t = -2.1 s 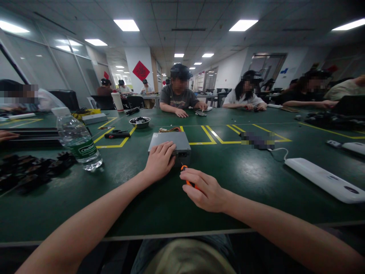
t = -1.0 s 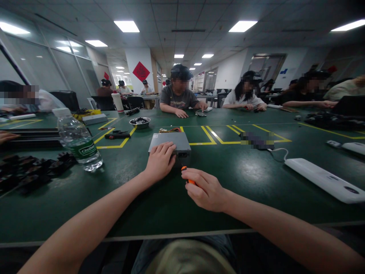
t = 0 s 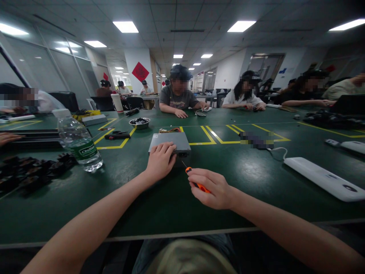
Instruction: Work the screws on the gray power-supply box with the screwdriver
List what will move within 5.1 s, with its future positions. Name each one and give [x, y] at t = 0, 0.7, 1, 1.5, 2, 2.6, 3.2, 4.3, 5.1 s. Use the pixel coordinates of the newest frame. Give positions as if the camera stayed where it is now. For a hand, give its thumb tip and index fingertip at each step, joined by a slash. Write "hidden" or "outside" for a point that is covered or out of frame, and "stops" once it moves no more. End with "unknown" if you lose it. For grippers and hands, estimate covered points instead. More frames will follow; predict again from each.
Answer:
orange and black screwdriver: [190, 173] [200, 169] [199, 169] [198, 170] [196, 171] [200, 171] [201, 170] [194, 162] [197, 165]
right hand: [195, 186]/[192, 191] [203, 179]/[202, 185] [198, 182]/[199, 184] [199, 182]/[199, 183] [199, 185]/[194, 181] [206, 183]/[206, 178] [204, 183]/[208, 175] [199, 173]/[200, 164] [205, 176]/[202, 170]

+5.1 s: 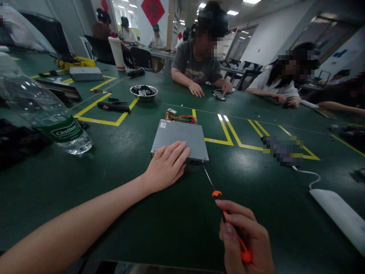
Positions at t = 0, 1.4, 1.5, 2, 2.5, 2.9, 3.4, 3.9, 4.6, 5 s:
orange and black screwdriver: [219, 200] [219, 213] [219, 213] [215, 214] [214, 211] [217, 210] [218, 210] [216, 209] [216, 217] [199, 212]
left hand: [183, 165]/[191, 149] [185, 169]/[191, 153] [185, 169]/[191, 153] [184, 169]/[190, 152] [184, 169]/[190, 153] [184, 169]/[191, 153] [184, 170]/[191, 153] [187, 178]/[200, 171] [185, 176]/[200, 169] [182, 170]/[191, 154]
right hand: [228, 225]/[228, 219] [218, 228]/[219, 224] [216, 230]/[218, 223] [213, 234]/[212, 227] [214, 232]/[210, 224] [217, 229]/[223, 219] [223, 231]/[227, 218] [216, 230]/[217, 214] [217, 241]/[219, 227] [197, 232]/[198, 218]

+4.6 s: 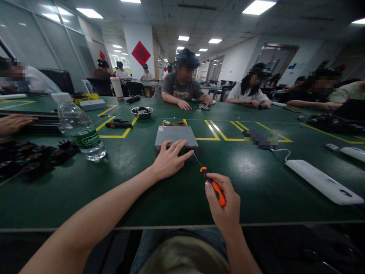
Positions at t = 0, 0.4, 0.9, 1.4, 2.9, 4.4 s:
orange and black screwdriver: [205, 172] [194, 172] [194, 171] [190, 170] [196, 171] [196, 171]
left hand: [183, 159]/[193, 152] [180, 155]/[184, 143] unknown
right hand: [208, 186]/[208, 177] [194, 185]/[194, 177] [194, 182]/[195, 175] [189, 182]/[191, 180] [200, 177]/[200, 174] [199, 178]/[200, 175]

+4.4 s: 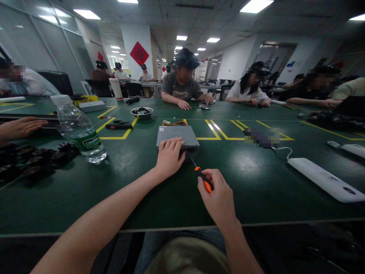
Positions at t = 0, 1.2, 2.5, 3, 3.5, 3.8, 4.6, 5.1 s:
orange and black screwdriver: [199, 171] [196, 168] [190, 169] [197, 162] [196, 163] [198, 163] [199, 161] [201, 162]
right hand: [202, 178]/[203, 175] [195, 184]/[194, 178] [191, 181]/[185, 182] [198, 174]/[191, 173] [196, 173]/[192, 177] [198, 175]/[194, 177] [200, 171]/[198, 171] [202, 170]/[202, 171]

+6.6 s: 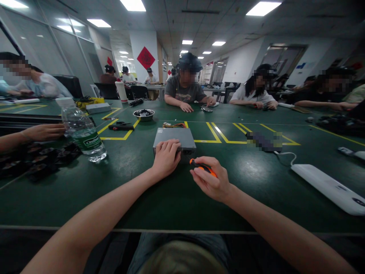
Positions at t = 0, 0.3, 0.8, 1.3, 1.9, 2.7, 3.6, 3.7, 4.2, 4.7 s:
orange and black screwdriver: [194, 164] [196, 164] [207, 163] [206, 162] [198, 169] [200, 164] [204, 162] stops
right hand: [196, 173]/[191, 173] [199, 175]/[194, 175] [208, 172]/[206, 171] [207, 172]/[205, 171] [192, 185]/[188, 188] [200, 175]/[198, 175] [203, 172]/[204, 173] [205, 171]/[205, 170] [207, 167]/[207, 166] [207, 167]/[204, 168]

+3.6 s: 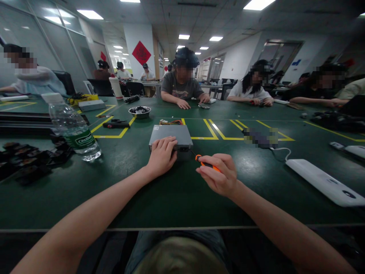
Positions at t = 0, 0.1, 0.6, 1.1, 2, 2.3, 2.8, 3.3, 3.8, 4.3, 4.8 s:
orange and black screwdriver: [200, 159] [199, 158] [201, 158] [201, 157] [200, 160] [199, 161] [199, 164] [202, 166] [199, 167] stops
right hand: [199, 169]/[200, 170] [201, 167]/[201, 167] [203, 164]/[203, 162] [203, 163]/[200, 165] [201, 167]/[201, 170] [200, 172]/[199, 172] [200, 187]/[200, 184] [205, 177]/[203, 173] [200, 180]/[200, 177] [196, 180]/[200, 179] [193, 185]/[200, 184]

